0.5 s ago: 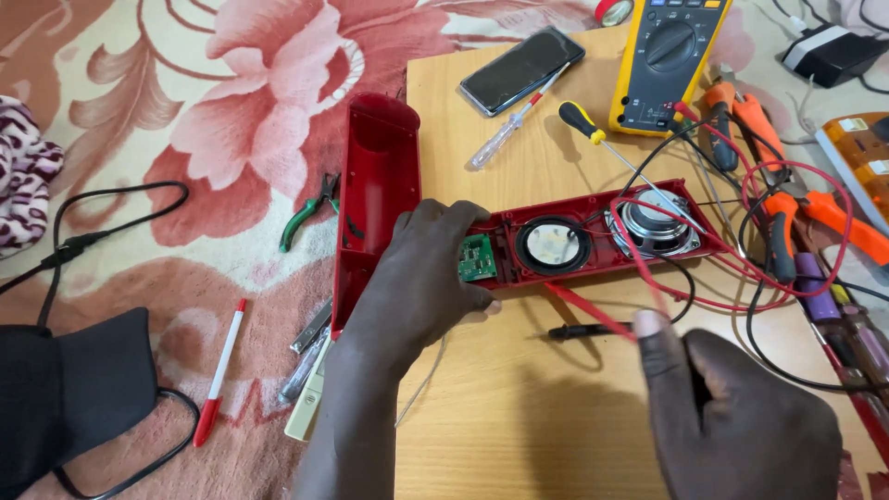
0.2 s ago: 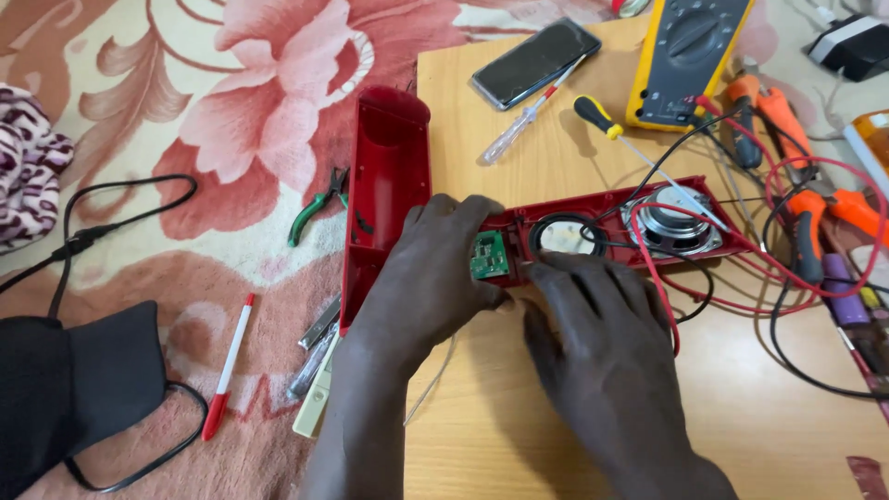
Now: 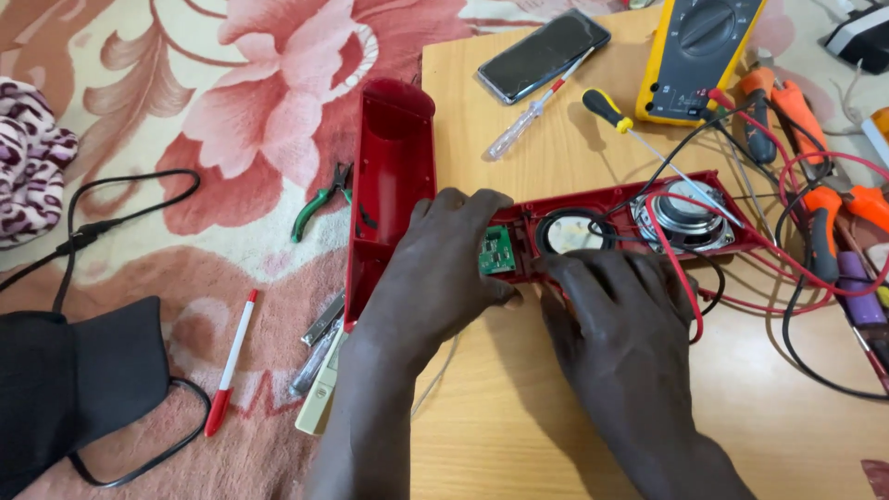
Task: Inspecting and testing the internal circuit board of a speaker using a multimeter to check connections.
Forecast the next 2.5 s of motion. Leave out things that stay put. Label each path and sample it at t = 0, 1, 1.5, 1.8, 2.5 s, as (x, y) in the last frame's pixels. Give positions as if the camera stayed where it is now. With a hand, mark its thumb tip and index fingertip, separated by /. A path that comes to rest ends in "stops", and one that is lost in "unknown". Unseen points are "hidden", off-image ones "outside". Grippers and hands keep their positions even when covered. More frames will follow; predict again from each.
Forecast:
red speaker cover shell: (394, 194) (428, 181) (460, 164) (462, 163) (463, 171)
red speaker body with circuit board: (601, 231) (642, 225) (653, 218) (660, 218) (661, 220)
left hand: (516, 305)/(504, 214) (430, 226)/(387, 156) (459, 174)/(422, 159) (453, 163)/(426, 155) (575, 210)/(584, 193)
right hand: (547, 282)/(544, 267) (583, 271)/(576, 253) (591, 269)/(583, 246) (522, 311)/(528, 293) (794, 202)/(765, 198)

